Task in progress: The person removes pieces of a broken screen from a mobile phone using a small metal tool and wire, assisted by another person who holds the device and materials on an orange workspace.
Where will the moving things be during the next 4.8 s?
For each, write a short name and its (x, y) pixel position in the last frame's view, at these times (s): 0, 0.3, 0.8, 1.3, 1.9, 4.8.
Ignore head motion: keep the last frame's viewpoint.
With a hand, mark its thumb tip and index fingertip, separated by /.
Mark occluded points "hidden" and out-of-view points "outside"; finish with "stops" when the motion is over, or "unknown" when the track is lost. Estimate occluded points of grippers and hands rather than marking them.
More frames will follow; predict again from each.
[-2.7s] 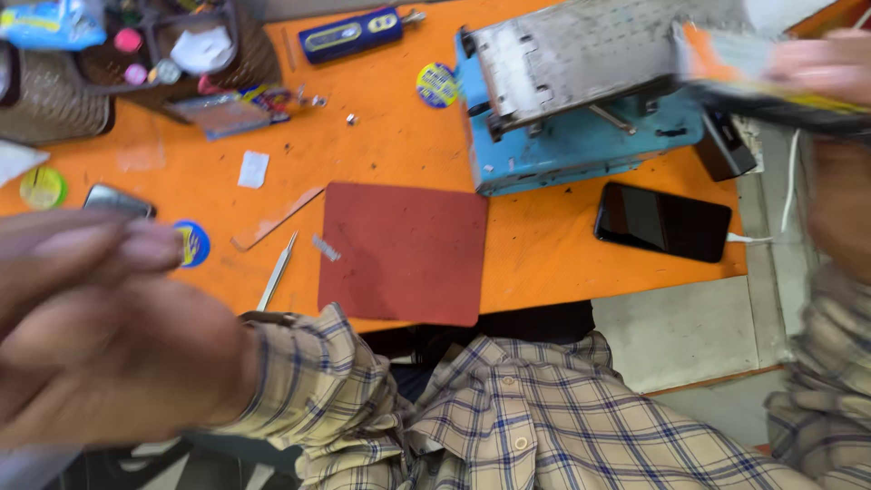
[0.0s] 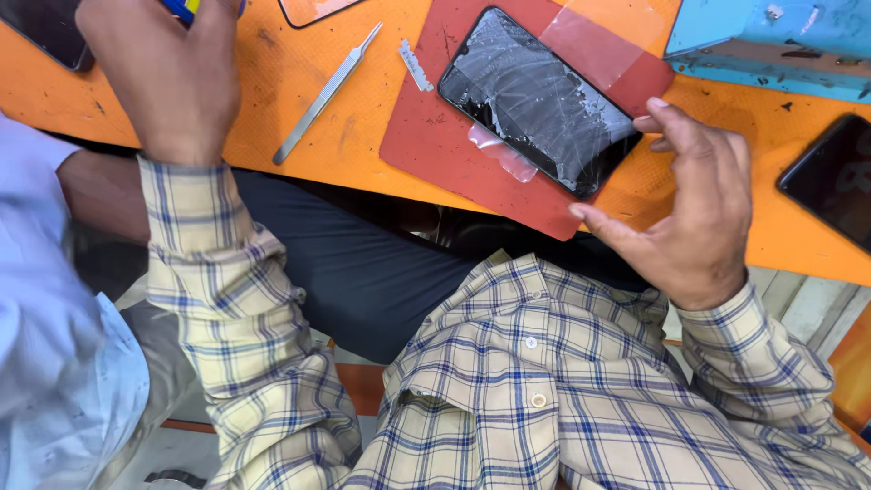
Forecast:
blue cutting wire spool with yellow label: (188, 7) (364, 78) (485, 193) (494, 221) (499, 245) (470, 201)
left hand: outside (375, 95)/(348, 43) (496, 220)/(497, 154) (495, 240)/(495, 186) (497, 266)/(501, 223) (492, 194)/(480, 139)
right hand: (589, 195)/(660, 110) (595, 205)/(673, 109) (530, 216)/(539, 176) (579, 211)/(584, 212) (579, 218)/(596, 182) unknown

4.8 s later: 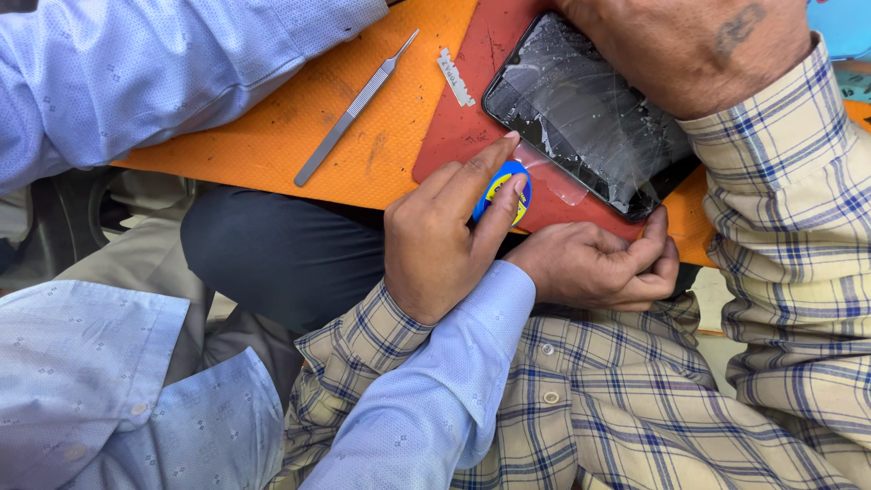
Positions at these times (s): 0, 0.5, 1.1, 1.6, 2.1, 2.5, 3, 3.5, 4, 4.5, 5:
blue cutting wire spool with yellow label: (504, 192) (505, 188) (507, 189) (505, 207) (513, 212) (514, 219) (500, 214) (494, 210) (441, 183) (454, 175) (454, 175)
left hand: (523, 186)/(510, 131) (519, 188)/(511, 127) (522, 191)/(516, 133) (519, 197)/(520, 161) (521, 208)/(527, 166) (533, 207)/(542, 174) (514, 198)/(526, 173) (500, 199)/(505, 173) (456, 173)/(447, 146) (408, 138)/(404, 111) (448, 148)/(449, 125)

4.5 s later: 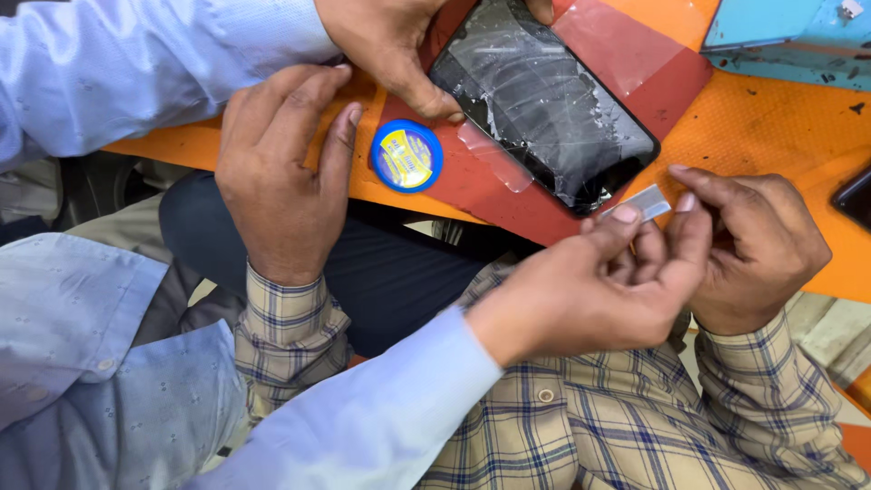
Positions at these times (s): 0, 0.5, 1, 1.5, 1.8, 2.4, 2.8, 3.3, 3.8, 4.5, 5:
blue cutting wire spool with yellow label: (407, 157) (407, 157) (407, 157) (407, 157) (412, 155) (413, 160) (402, 167) (419, 155) (438, 156) (428, 153) (419, 157)
left hand: (348, 111)/(336, 81) (392, 124)/(386, 98) (395, 120)/(383, 99) (422, 139)/(409, 106) (442, 189)/(408, 128) (440, 187)/(416, 126) (428, 191)/(409, 133) (443, 187)/(427, 113) (453, 117)/outside (456, 178)/(442, 90) (445, 191)/(424, 120)
right hand: (680, 188)/(689, 173) (687, 181)/(689, 166) (687, 183)/(689, 169) (689, 187)/(688, 170) (714, 177)/(720, 162) (697, 206)/(710, 181) (683, 208)/(705, 179) (681, 216)/(704, 198) (670, 233)/(694, 216) (672, 232)/(701, 222) (668, 239)/(698, 227)

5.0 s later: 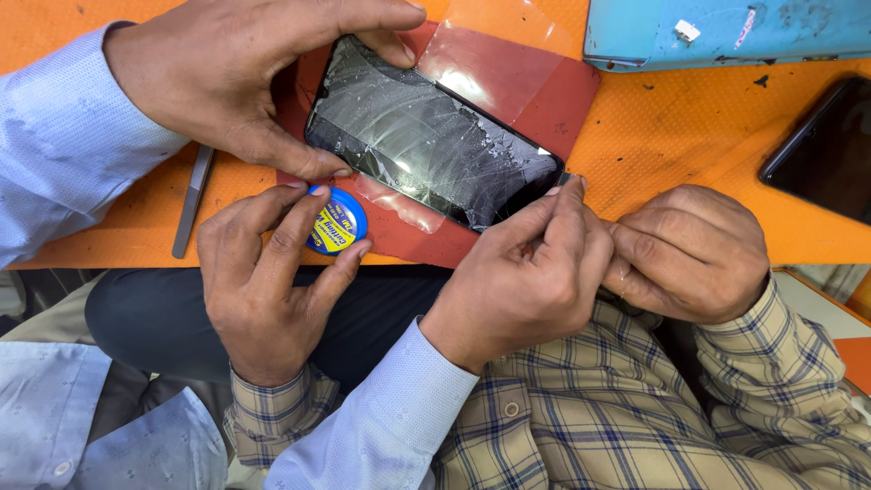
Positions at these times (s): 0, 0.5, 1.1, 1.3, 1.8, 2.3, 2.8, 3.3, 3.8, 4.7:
left hand: (366, 249)/(318, 195) (336, 172)/(420, 15) (336, 165)/(416, 8) (329, 165)/(408, 11) (325, 168)/(401, 15) (326, 168)/(405, 13) (378, 236)/(328, 180) (379, 239)/(339, 191) (375, 241)/(338, 207) (383, 242)/(355, 196)
right hand: (594, 244)/(617, 228) (594, 255)/(614, 236) (583, 262)/(603, 246) (578, 263)/(600, 247) (573, 264)/(598, 250) (576, 265)/(597, 252) (585, 272)/(606, 258) (581, 287)/(596, 261) (588, 282)/(604, 269) (582, 272)/(599, 257)

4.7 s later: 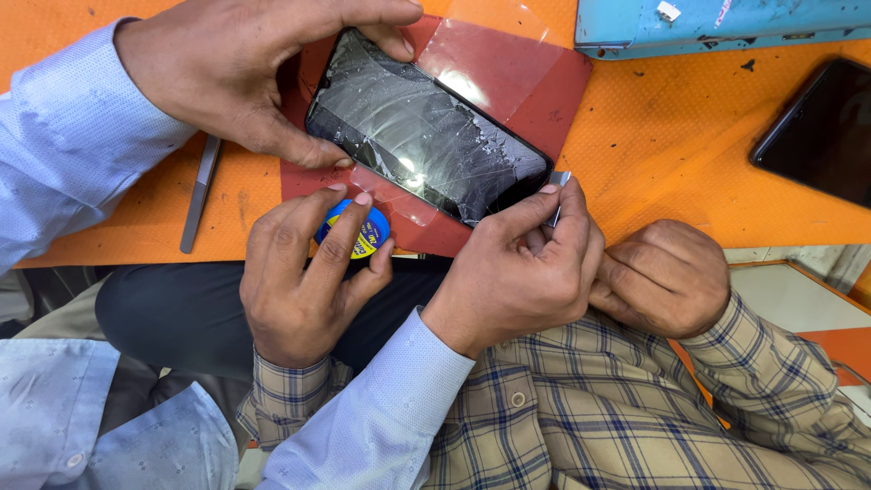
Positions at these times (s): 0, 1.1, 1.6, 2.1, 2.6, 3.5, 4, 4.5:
right hand: (582, 269)/(599, 254) (562, 286)/(581, 273) (708, 204)/(704, 194) (658, 160)/(635, 164) (638, 258)/(632, 250) (627, 268)/(623, 258) (614, 278)/(614, 271) (585, 282)/(598, 272)

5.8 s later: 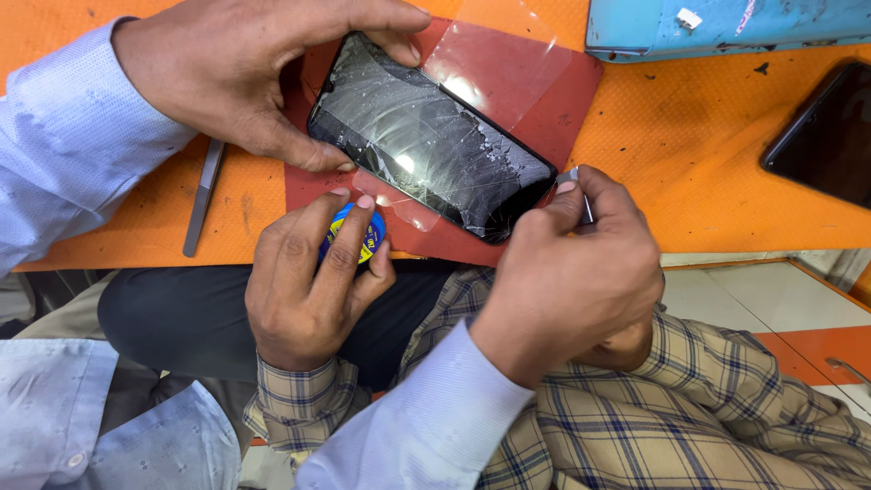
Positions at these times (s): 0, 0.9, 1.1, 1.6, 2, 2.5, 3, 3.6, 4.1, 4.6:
right hand: (534, 308)/(550, 286) (592, 288)/(624, 275) (589, 287)/(617, 273) (582, 274)/(615, 270) (585, 272)/(614, 270) (569, 291)/(588, 285) (552, 314)/(571, 285) (556, 240)/(549, 201) (576, 183)/(590, 172) (564, 175)/(582, 165)

